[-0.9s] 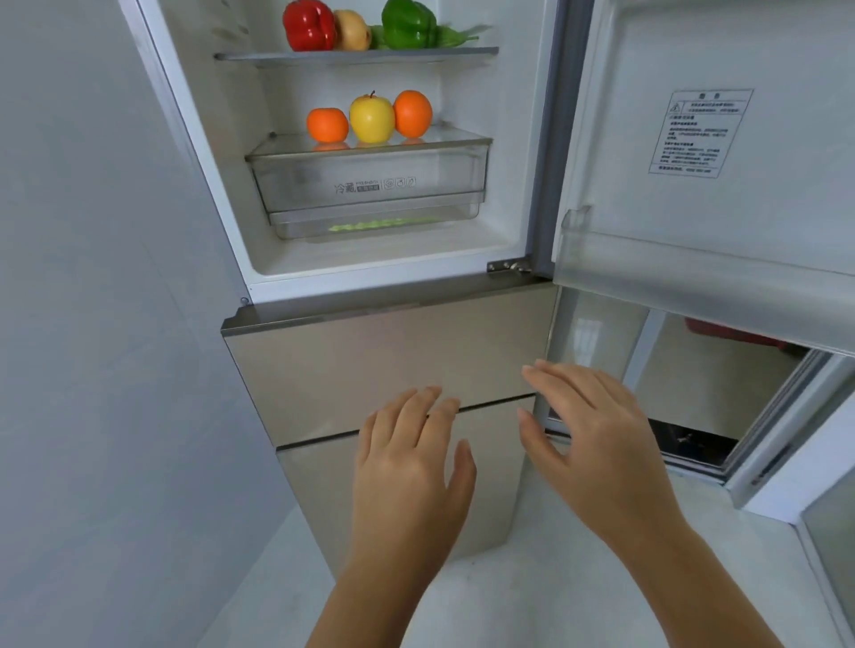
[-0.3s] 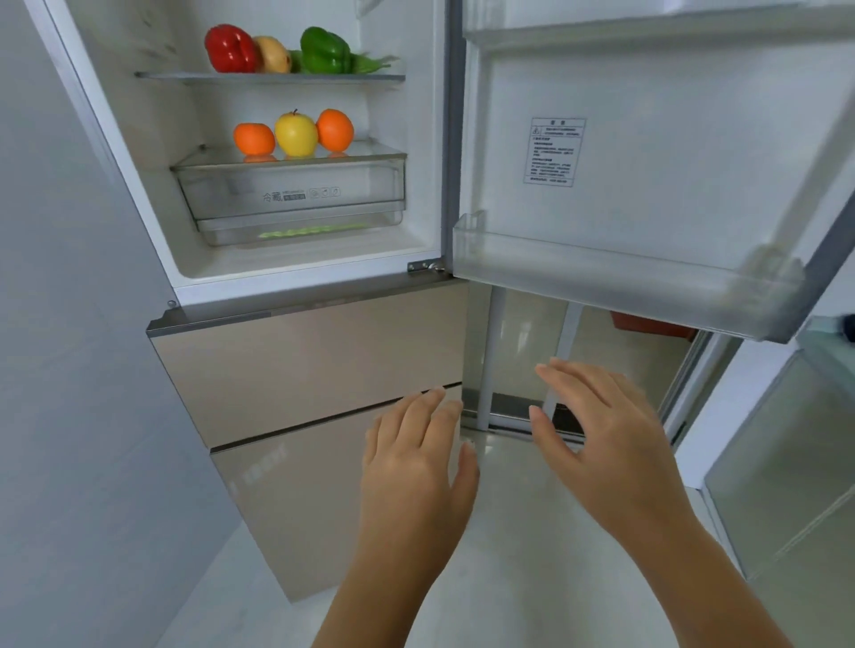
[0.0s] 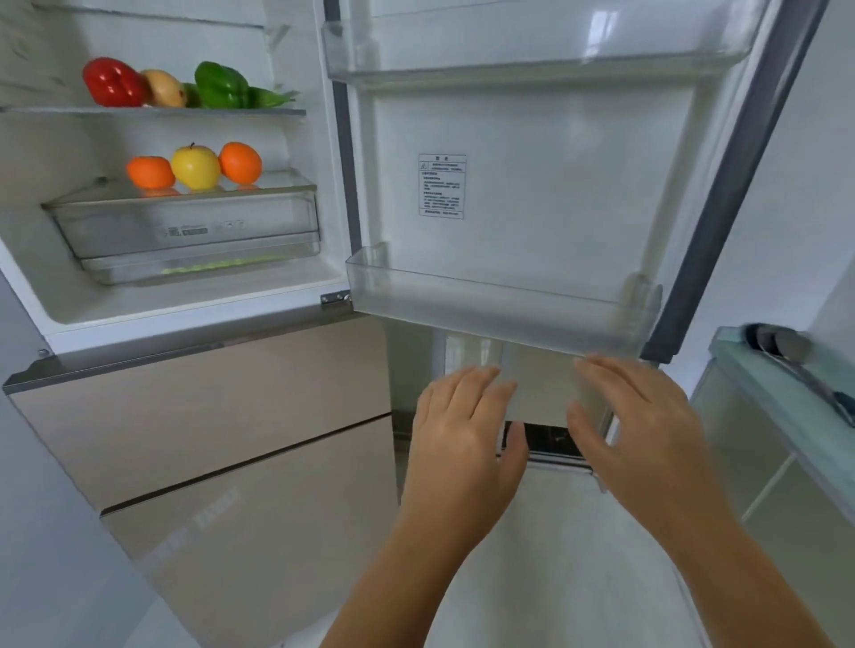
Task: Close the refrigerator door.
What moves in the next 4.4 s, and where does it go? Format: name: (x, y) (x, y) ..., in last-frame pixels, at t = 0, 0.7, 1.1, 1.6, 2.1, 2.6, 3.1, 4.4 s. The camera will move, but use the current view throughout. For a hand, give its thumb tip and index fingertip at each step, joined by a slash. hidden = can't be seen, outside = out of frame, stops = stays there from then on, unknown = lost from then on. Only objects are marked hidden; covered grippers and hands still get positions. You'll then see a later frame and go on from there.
upper refrigerator door: (534, 180) (500, 185) (498, 195) (478, 207) (430, 211) (378, 200) (300, 224) (165, 204)
left hand: (517, 420)/(512, 383) (649, 353)/(652, 310) (641, 368)/(635, 325) (547, 429)/(539, 375) (379, 490)/(355, 419) (136, 637)/(107, 553) outside outside
right hand: (574, 397)/(583, 364) (698, 349)/(691, 323) (696, 375)/(688, 344) (607, 436)/(593, 385) (421, 556)/(400, 490) (269, 623)/(252, 533) (124, 557)/(55, 493) outside

